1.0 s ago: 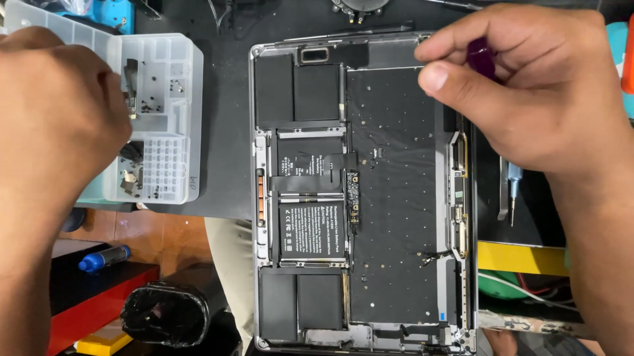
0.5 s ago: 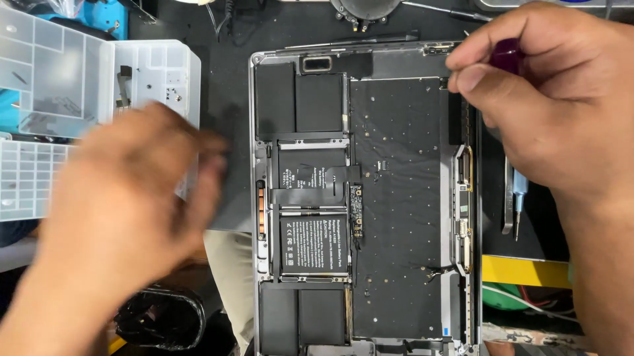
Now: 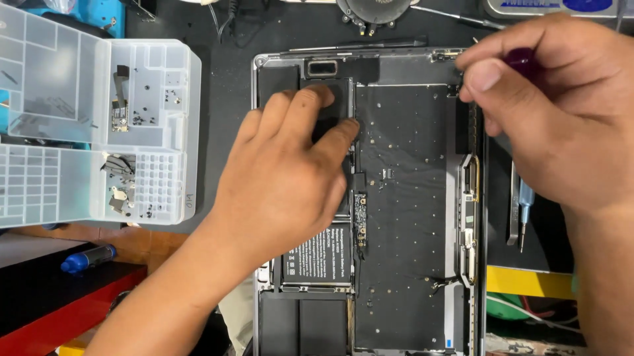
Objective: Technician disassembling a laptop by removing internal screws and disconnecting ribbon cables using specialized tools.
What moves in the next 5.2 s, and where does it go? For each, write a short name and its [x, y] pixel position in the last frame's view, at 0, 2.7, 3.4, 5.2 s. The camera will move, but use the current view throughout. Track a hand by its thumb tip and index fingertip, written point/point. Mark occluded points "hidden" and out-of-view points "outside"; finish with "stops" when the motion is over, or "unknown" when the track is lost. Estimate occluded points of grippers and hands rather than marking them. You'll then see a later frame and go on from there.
right hand: [472, 60]/[466, 58] [421, 130]/[382, 119] [428, 148]/[380, 129] unknown

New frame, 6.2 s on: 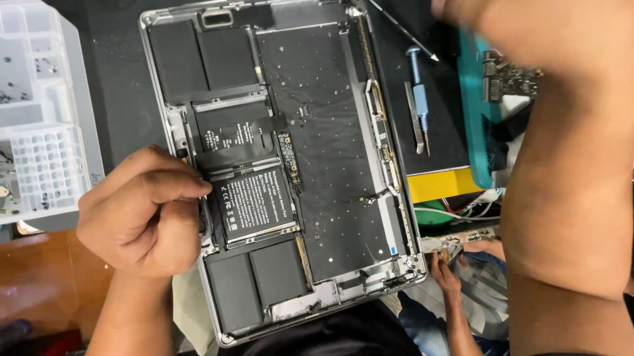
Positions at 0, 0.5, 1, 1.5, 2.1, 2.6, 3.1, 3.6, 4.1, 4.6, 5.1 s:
open laptop chassis with battery: [290, 153] [290, 153] [290, 153] [290, 153] [290, 153] [290, 153] [296, 158] [297, 163] [298, 166] [300, 166] [302, 171]
flat metal pry tool: [414, 119] [414, 119] [432, 112] [561, 291] [479, 300] [488, 277] [426, 290] [426, 285] [419, 288] [413, 291] [410, 295]
left hand: [175, 187]/[204, 192] [182, 187]/[208, 195] [188, 180]/[207, 191] [250, 303]/[245, 257] [271, 329]/[293, 298] outside/[261, 270] [218, 322]/[218, 234] [215, 314]/[222, 230] stops

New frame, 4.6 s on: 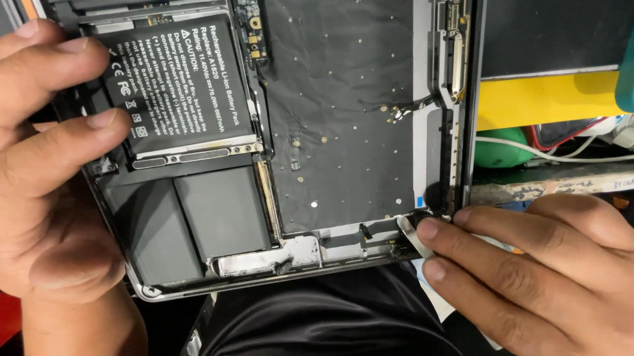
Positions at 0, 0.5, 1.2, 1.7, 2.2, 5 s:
open laptop chassis with battery: [266, 12] [270, 23] [268, 27] [268, 30] [271, 30] [271, 36]
flat metal pry tool: [441, 267] [432, 269] [427, 267] [425, 269] [434, 268] [505, 218]
left hand: [49, 282]/[112, 123] [51, 281]/[111, 124] [50, 280]/[113, 123] [49, 274]/[115, 117] [52, 272]/[109, 118] [65, 264]/[119, 117]
right hand: [464, 304]/[424, 264] [449, 296]/[424, 271] [451, 298]/[419, 266] [447, 290]/[415, 264] [454, 295]/[421, 259] [474, 222]/[436, 215]

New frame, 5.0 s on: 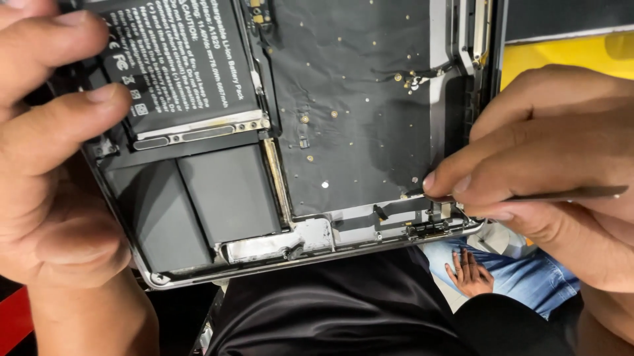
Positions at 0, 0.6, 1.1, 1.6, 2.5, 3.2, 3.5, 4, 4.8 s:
open laptop chassis with battery: [271, 8] outside outside outside outside outside outside outside [367, 166]
flat metal pry tool: [530, 196] [470, 229] [515, 268] [514, 236] [513, 196] hidden hidden hidden hidden
left hand: [60, 251]/[114, 99] [49, 260]/[123, 101] [50, 262]/[123, 101] [55, 255]/[124, 101] [102, 178]/[108, 232] [101, 191]/[165, 135] [102, 135]/[144, 139] [189, 198]/[187, 176] unknown
right hand: [497, 201]/[452, 197] [495, 257]/[474, 245] [486, 257]/[465, 254] [595, 277]/[561, 216] [469, 218]/[465, 151] [453, 256]/[457, 216] [368, 258]/[385, 195] [380, 257]/[419, 170] [628, 213]/[557, 191]

